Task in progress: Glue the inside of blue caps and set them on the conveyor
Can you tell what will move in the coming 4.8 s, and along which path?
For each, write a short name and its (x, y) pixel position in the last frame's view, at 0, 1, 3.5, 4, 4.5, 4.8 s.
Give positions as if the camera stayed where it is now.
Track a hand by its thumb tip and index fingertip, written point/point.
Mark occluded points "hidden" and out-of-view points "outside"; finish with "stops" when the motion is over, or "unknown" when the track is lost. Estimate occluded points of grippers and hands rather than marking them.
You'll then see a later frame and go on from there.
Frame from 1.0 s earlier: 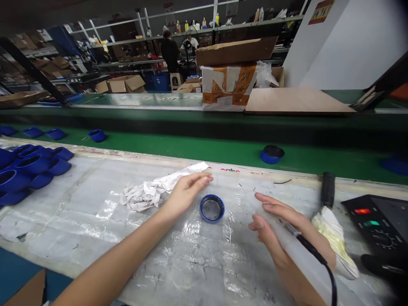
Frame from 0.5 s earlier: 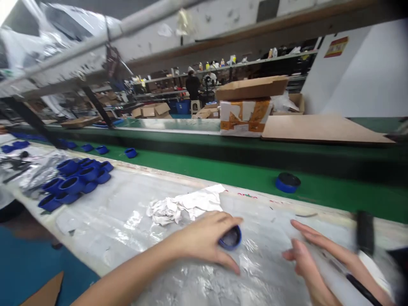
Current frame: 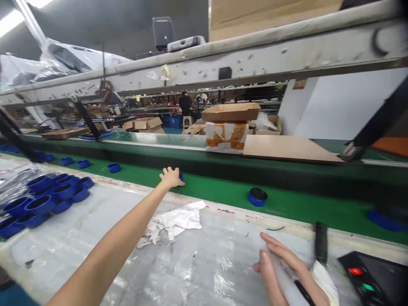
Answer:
translucent glue syringe: (290, 282) (303, 296) hidden hidden (239, 293) (248, 298)
blue cap: (180, 177) (159, 184) stops
blue cap: (258, 196) (204, 245) (201, 256) stops
left hand: (190, 172)/(186, 167) (207, 273)/(211, 235) (203, 276)/(215, 255) (204, 276)/(215, 255) (206, 274)/(215, 252) (206, 274)/(215, 250)
right hand: (262, 247)/(266, 244) (276, 262)/(283, 261) unknown

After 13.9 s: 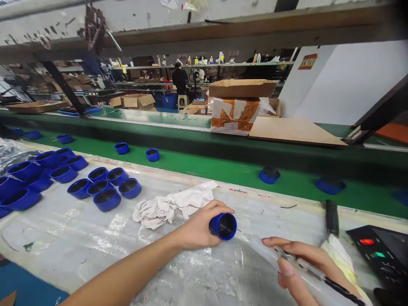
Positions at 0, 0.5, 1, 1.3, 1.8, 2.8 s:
translucent glue syringe: hidden (288, 277) (284, 280) (276, 282) (269, 283) (278, 281)
left hand: (219, 241)/(235, 216) (218, 243)/(240, 222) (220, 243)/(240, 224) (219, 244)/(241, 227) (218, 243)/(243, 231) (219, 242)/(243, 231)

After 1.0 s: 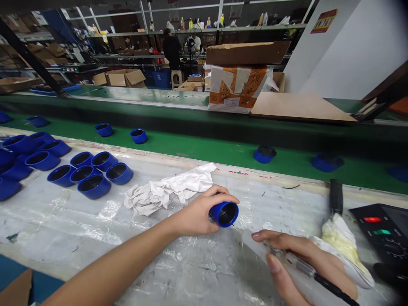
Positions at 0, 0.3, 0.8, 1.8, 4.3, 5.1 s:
translucent glue syringe: (290, 268) (283, 271) (275, 272) (283, 268) hidden hidden
blue cap: (224, 213) (224, 215) (224, 214) (225, 216) hidden (171, 139)
blue cap: (265, 154) (265, 154) (265, 154) (265, 154) (265, 154) (228, 204)
left hand: (219, 226)/(240, 207) (218, 227)/(241, 211) (217, 227)/(243, 214) (217, 226)/(243, 215) (198, 139)/(189, 129) (222, 226)/(229, 196)
right hand: (268, 248)/(267, 248) (265, 254)/(263, 252) (260, 260)/(260, 256) (263, 259)/(268, 255) unknown

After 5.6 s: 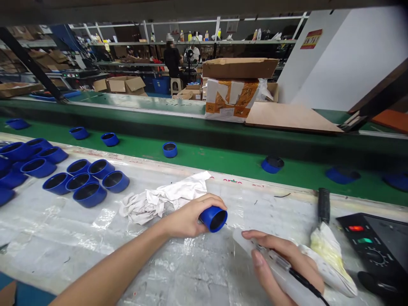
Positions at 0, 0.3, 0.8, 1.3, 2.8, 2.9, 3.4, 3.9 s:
translucent glue syringe: (275, 268) (275, 271) (268, 279) (266, 283) (292, 284) (295, 286) (303, 290) (304, 287)
blue cap: (214, 218) (213, 220) (212, 225) (213, 229) stops
left hand: (209, 228)/(226, 214) (210, 228)/(224, 213) (211, 231)/(224, 216) (210, 233)/(227, 222) (211, 236)/(231, 220) (211, 236)/(231, 220) (213, 239)/(231, 217) (215, 240)/(231, 216)
right hand: (256, 247)/(257, 247) (255, 250)/(254, 248) (250, 261)/(249, 260) (247, 268)/(248, 268) (260, 258)/(266, 252) (259, 256)/(267, 251) (262, 254)/(271, 249) (265, 250)/(272, 249)

